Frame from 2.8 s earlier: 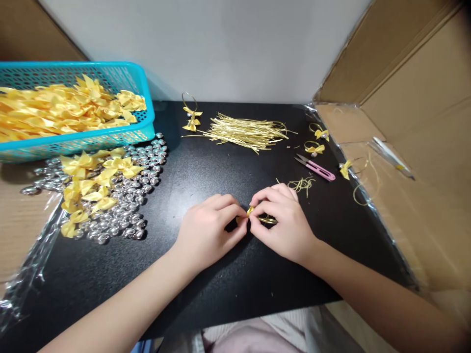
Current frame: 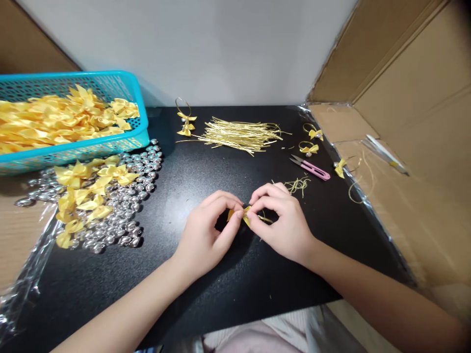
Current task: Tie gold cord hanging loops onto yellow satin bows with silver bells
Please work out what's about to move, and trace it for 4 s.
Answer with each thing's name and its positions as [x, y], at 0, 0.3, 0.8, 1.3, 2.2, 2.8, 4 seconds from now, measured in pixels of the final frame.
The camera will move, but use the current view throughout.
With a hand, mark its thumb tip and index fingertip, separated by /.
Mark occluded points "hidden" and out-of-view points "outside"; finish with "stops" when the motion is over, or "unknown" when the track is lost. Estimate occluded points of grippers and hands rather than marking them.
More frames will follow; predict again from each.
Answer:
yellow satin bow with silver bell and gold cord loop: [245, 214] [246, 213] [246, 217] [247, 215] [246, 211] [238, 208] [241, 216]
left hand: [240, 211]/[243, 218] [243, 213]/[245, 220] [241, 216]/[240, 221] [243, 212]/[246, 218] [238, 211]/[238, 217] [233, 213]/[239, 202] [235, 217]/[247, 218]
right hand: [250, 210]/[252, 221] [251, 211]/[252, 221] [251, 213]/[252, 223] [252, 211]/[254, 221] [260, 212]/[256, 215] [253, 213]/[249, 203] [262, 225]/[288, 238]

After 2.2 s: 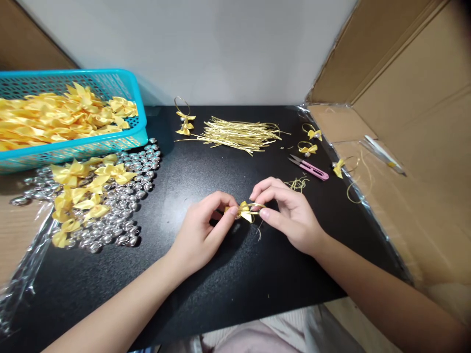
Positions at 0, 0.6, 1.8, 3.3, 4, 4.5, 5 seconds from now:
yellow satin bow with silver bell and gold cord loop: [245, 211] [236, 207] [239, 216] [238, 217] [216, 196] [218, 200] [199, 132]
left hand: [237, 210]/[237, 216] [232, 213]/[238, 201] [233, 216]/[246, 217] [238, 217]/[243, 221] [218, 194]/[215, 194] [224, 201]/[213, 194] [198, 129]/[188, 131]
right hand: [259, 211]/[254, 215] [252, 213]/[248, 202] [261, 224]/[286, 237] [263, 232]/[301, 239] [324, 167]/[310, 184] [237, 212]/[216, 230] [285, 66]/[272, 92]

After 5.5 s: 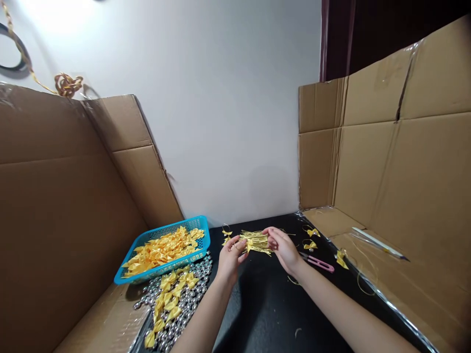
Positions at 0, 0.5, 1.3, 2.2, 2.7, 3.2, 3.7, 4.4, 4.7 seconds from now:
yellow satin bow with silver bell and gold cord loop: [247, 244] [249, 237] [262, 240] [252, 237] [252, 237] [261, 242] [259, 246] [257, 243] [252, 238]
left hand: [248, 239]/[239, 237] [248, 230]/[238, 226] [264, 240]/[261, 240] [253, 237]/[247, 244] [255, 236]/[249, 244] [257, 237]/[254, 248] [256, 237]/[256, 247] [255, 238]/[255, 246] [254, 237]/[256, 242]
right hand: [267, 227]/[264, 234] [258, 232]/[249, 236] [266, 226]/[262, 237] [270, 229]/[268, 243] [258, 240]/[260, 256] [271, 228]/[271, 243] [268, 235]/[257, 245] [258, 255]/[275, 256] [261, 247]/[281, 256]

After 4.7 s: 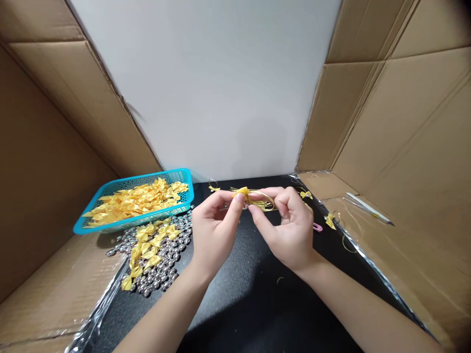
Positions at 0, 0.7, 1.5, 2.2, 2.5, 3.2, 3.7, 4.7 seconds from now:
yellow satin bow with silver bell and gold cord loop: [244, 196] [246, 198] [250, 202] [246, 201] [244, 199] [250, 197] [249, 200] [244, 210]
left hand: [246, 195]/[248, 201] [244, 194]/[245, 207] [249, 198]/[251, 206] [245, 191]/[246, 201] [243, 192]/[242, 201] [251, 202]/[248, 205] [248, 202]/[248, 210] [244, 208]/[245, 216]
right hand: [254, 207]/[281, 220] [253, 206]/[277, 217] [254, 203]/[281, 217] [270, 204]/[291, 209] [252, 211]/[277, 217] [261, 200]/[268, 204] [264, 204]/[271, 207] [297, 199]/[302, 194]

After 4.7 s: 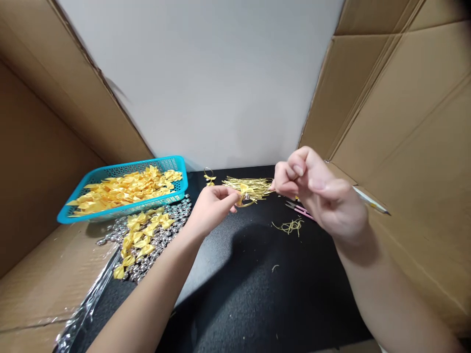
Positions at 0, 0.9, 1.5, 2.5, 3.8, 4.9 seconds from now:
yellow satin bow with silver bell and gold cord loop: [240, 199] [251, 204] [255, 210] [228, 186] [242, 197] [241, 190]
left hand: [240, 197]/[240, 205] [246, 207]/[248, 214] [248, 211]/[251, 218] [224, 191]/[225, 198] [236, 202]/[238, 207] [238, 192]/[238, 199]
right hand: [298, 186]/[304, 181] [289, 157]/[288, 156] [259, 181]/[252, 182] [229, 207]/[223, 202] [273, 159]/[267, 168] [265, 212]/[265, 212]

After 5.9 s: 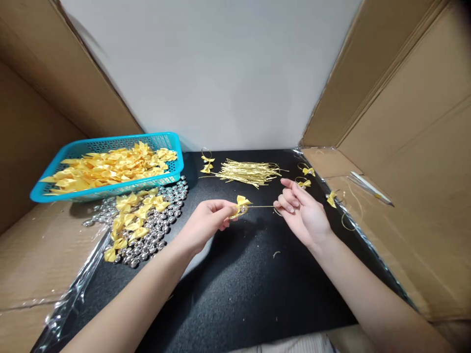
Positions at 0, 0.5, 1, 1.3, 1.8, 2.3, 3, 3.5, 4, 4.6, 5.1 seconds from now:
yellow satin bow with silver bell and gold cord loop: [241, 205] [242, 221] [246, 220] [253, 229] [252, 230] [252, 228] [249, 225] [244, 220] [249, 221] [250, 221] [254, 224]
left hand: [239, 210]/[239, 217] [238, 223]/[240, 229] [243, 220]/[247, 223] [252, 228]/[252, 231] [249, 227]/[247, 235] [245, 227]/[251, 225] [246, 222]/[245, 228] [239, 221]/[241, 225] [249, 226]/[245, 227] [249, 222]/[245, 225] [252, 227]/[250, 230]
right hand: [290, 181]/[283, 182] [278, 203]/[270, 206] [266, 220]/[267, 232] [265, 217]/[265, 223] [259, 226]/[259, 230] [261, 225]/[261, 228] [265, 220]/[264, 223] [248, 252]/[247, 254] [252, 234]/[251, 234] [247, 236]/[249, 240] [251, 229]/[260, 230]

